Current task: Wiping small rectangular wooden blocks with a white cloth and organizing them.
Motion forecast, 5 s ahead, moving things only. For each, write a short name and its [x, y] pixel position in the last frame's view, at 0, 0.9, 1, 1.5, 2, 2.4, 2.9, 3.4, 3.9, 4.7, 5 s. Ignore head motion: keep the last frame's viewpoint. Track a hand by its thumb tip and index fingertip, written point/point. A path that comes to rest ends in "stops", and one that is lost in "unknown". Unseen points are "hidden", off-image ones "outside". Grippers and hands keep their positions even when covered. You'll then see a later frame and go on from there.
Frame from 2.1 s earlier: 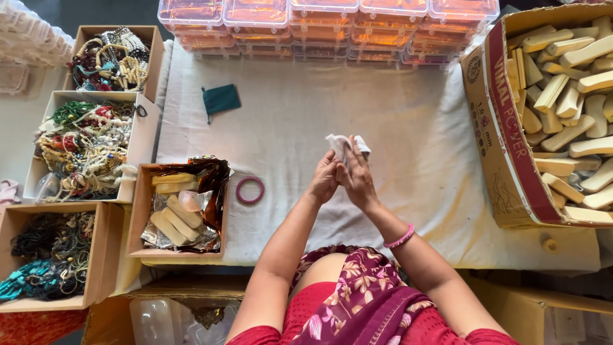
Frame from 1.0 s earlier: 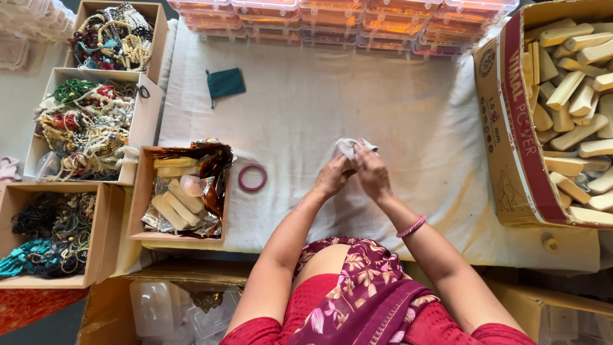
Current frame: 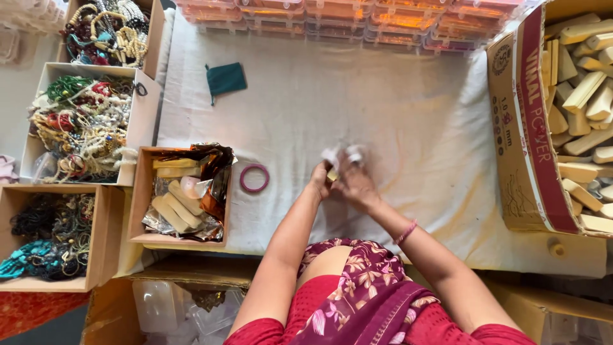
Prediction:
white cloth: [343, 155] [351, 163] [351, 154] [345, 167] [365, 152] [350, 147] [332, 154] [353, 147] [339, 150] [342, 153] [352, 149]
small stack of wooden blocks: [330, 174] [337, 170] [336, 172] [344, 156] [345, 164] [333, 159] [347, 154] [336, 158] hidden hidden [331, 165]
small stack of wooden blocks: [334, 177] [342, 175] [338, 176] [352, 160] [350, 169] [336, 165] [350, 160] [338, 164] hidden hidden [333, 171]
left hand: [330, 157]/[343, 158] [336, 159]/[345, 160] [336, 158]/[344, 161] [335, 158]/[344, 163] [339, 159]/[346, 158] [340, 170]/[321, 139] [330, 169]/[316, 143] [334, 170]/[316, 141] [328, 171]/[316, 143] [328, 168]/[317, 143] [337, 175]/[320, 146]
right hand: [334, 184]/[339, 155] [342, 165]/[344, 157] [340, 172]/[340, 160] [349, 179]/[335, 162] [369, 161]/[365, 142] [348, 164]/[343, 154] [339, 170]/[328, 158] [350, 160]/[344, 148] [339, 166]/[333, 155] [338, 171]/[330, 158] [347, 167]/[342, 153]

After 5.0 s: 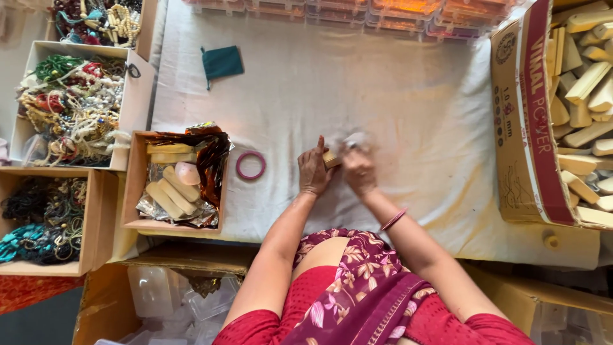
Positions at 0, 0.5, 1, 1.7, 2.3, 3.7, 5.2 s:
white cloth: [352, 141] [365, 139] [351, 144] [350, 146] [348, 153] [358, 137] [361, 109]
small stack of wooden blocks: [330, 157] [347, 151] [332, 159] [333, 162] [346, 143] [338, 142] hidden
small stack of wooden blocks: [332, 163] [351, 154] [338, 164] [337, 167] [351, 143] [346, 143] hidden
left hand: [336, 167]/[320, 137] [349, 160]/[332, 136] [327, 150]/[341, 157] [326, 149]/[339, 157] [330, 148]/[338, 158] [350, 153]/[345, 137] [364, 147]/[367, 124]
right hand: [347, 159]/[342, 145] [377, 148]/[372, 138] [353, 161]/[340, 149] [344, 163]/[336, 149] [341, 171]/[333, 157] [368, 136]/[360, 129] [369, 119]/[366, 108]

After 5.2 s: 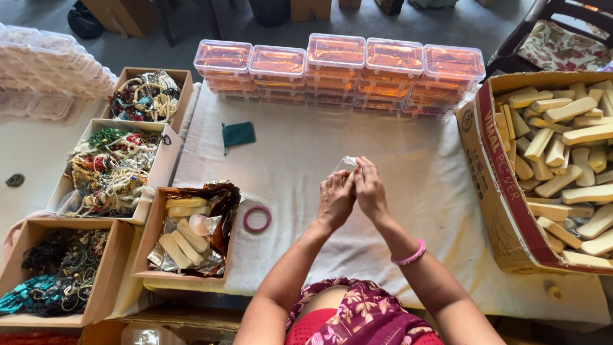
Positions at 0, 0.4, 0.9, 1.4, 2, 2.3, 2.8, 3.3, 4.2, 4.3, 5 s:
white cloth: [351, 161] [355, 172] [375, 145] [365, 144] [359, 197] [350, 199] [359, 191] [353, 186] [340, 175] [347, 176] [321, 193]
small stack of wooden blocks: hidden [364, 175] [357, 169] [351, 166] [350, 198] [345, 197] [337, 196] [345, 189] [339, 201] [349, 201] [326, 185]
small stack of wooden blocks: hidden [370, 176] [363, 165] [356, 163] [342, 184] [337, 179] [330, 173] [348, 212] stops
left hand: [355, 192]/[356, 171] [367, 185]/[362, 165] [350, 169]/[361, 163] [349, 172]/[356, 163] [352, 215]/[346, 197] [337, 214]/[334, 198] [341, 218]/[334, 197] [345, 209]/[342, 203] [336, 181]/[344, 173] [347, 187]/[354, 183] [318, 184]/[328, 186]
right hand: [358, 168]/[355, 161] [374, 160]/[354, 162] [354, 173]/[368, 149] [352, 165]/[362, 147] [363, 214]/[354, 196] [339, 217]/[337, 195] [345, 213]/[346, 193] [355, 217]/[354, 202] [347, 188]/[348, 173] [362, 174]/[360, 171] [329, 206]/[328, 193]

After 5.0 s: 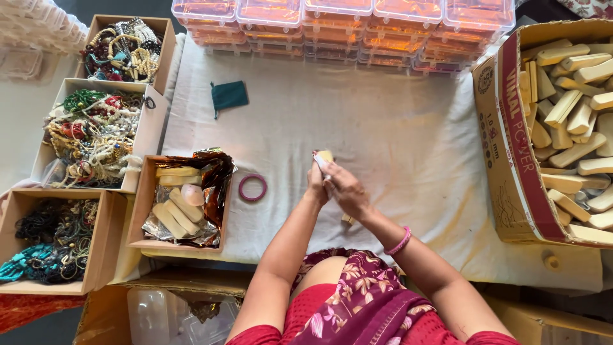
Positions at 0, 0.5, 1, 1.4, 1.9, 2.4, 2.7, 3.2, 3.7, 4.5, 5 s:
white cloth: [321, 165] [332, 170] [341, 172] [338, 178] [345, 152] [375, 154] [367, 178] [360, 147] [353, 186] [340, 196] [345, 145]
small stack of wooden blocks: [326, 158] [332, 155] [338, 170] [342, 165] [349, 158] [323, 180] stops
small stack of wooden blocks: [349, 218] [349, 218] [349, 218] [349, 218] [349, 218] [349, 185] [348, 174] [344, 165] [343, 168] hidden hidden
left hand: [318, 154]/[328, 154] [310, 144]/[334, 148] [337, 148]/[343, 141] [339, 149]/[345, 141] [342, 149]/[349, 146] [371, 201]/[366, 182] [354, 170]/[351, 155] [325, 145]/[352, 142] [341, 149]/[350, 150] [352, 155]/[357, 143] [338, 150]/[344, 142]
right hand: [329, 178]/[328, 165] [335, 180]/[343, 154] [352, 162]/[349, 153] [340, 166]/[346, 145] [343, 180]/[345, 159] [391, 140]/[379, 145] [376, 165]/[368, 165] [340, 175]/[350, 149] [359, 155]/[356, 159] [350, 159]/[353, 146] [341, 166]/[342, 153]

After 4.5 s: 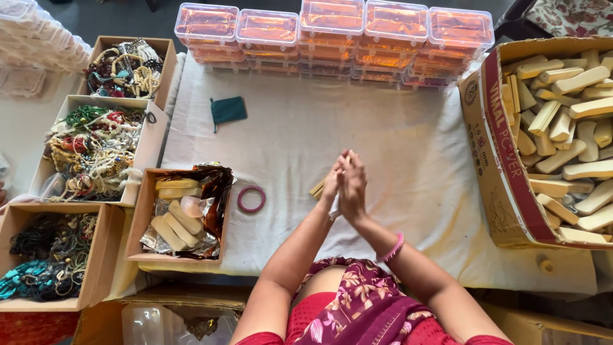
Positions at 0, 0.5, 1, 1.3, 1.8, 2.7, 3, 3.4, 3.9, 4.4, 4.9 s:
white cloth: [335, 205] [339, 155] [350, 156] [355, 167] [362, 184] [354, 147] [354, 144] [364, 145] [349, 154] [340, 158] [340, 165]
small stack of wooden blocks: [318, 189] [318, 189] [326, 182] [330, 179] [335, 174] [351, 160] [352, 160] [354, 160] [343, 163] [355, 152] [360, 159]
small stack of wooden blocks: hidden hidden [338, 174] [347, 170] [353, 176] [372, 192] stops
left hand: [346, 165]/[350, 154] [332, 161]/[338, 154] [344, 165]/[338, 153] [351, 171]/[347, 156] [337, 179]/[331, 160] [343, 156]/[356, 155] [333, 152]/[352, 150] [348, 159]/[350, 146] [341, 160]/[347, 149] [341, 161]/[352, 154] [337, 161]/[351, 155]
right hand: [344, 169]/[347, 156] [335, 175]/[336, 164] [355, 153]/[352, 147] [353, 152]/[343, 153] [361, 181]/[360, 166] [357, 141]/[353, 131] [346, 158]/[346, 140] [360, 155]/[363, 139] [358, 159]/[355, 145] [353, 158]/[354, 147] [342, 175]/[340, 161]

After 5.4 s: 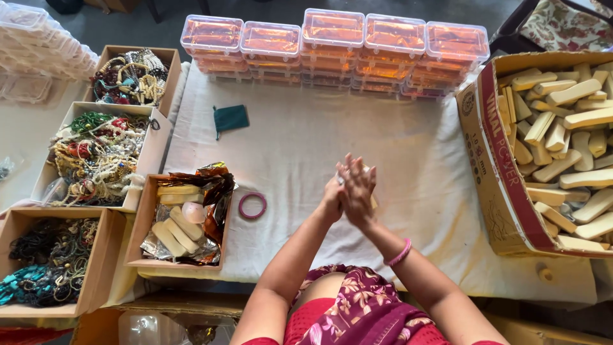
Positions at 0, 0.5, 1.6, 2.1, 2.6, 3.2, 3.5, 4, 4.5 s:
white cloth: [340, 178] [367, 184] [343, 165] [363, 193] [334, 164] [345, 168] [350, 170] [353, 190] [342, 160]
small stack of wooden blocks: [351, 190] [342, 213] [342, 213] [349, 184] hidden hidden hidden [344, 166] [359, 158]
small stack of wooden blocks: [374, 201] [361, 179] hidden [325, 178] hidden hidden hidden [339, 170] [353, 157]
left hand: [343, 172]/[352, 162] [349, 187]/[344, 177] [342, 171]/[351, 169] [320, 166]/[326, 170] [328, 170]/[341, 162] [351, 176]/[351, 161] [361, 190]/[363, 172] [330, 161]/[316, 149] [338, 169]/[353, 162]
right hand: [342, 180]/[345, 163] [358, 187]/[364, 172] [358, 166]/[349, 162] [351, 192]/[353, 185] [331, 183]/[336, 163] [354, 163]/[348, 158] [357, 154]/[348, 162] [348, 181]/[349, 166] [339, 179]/[345, 160]

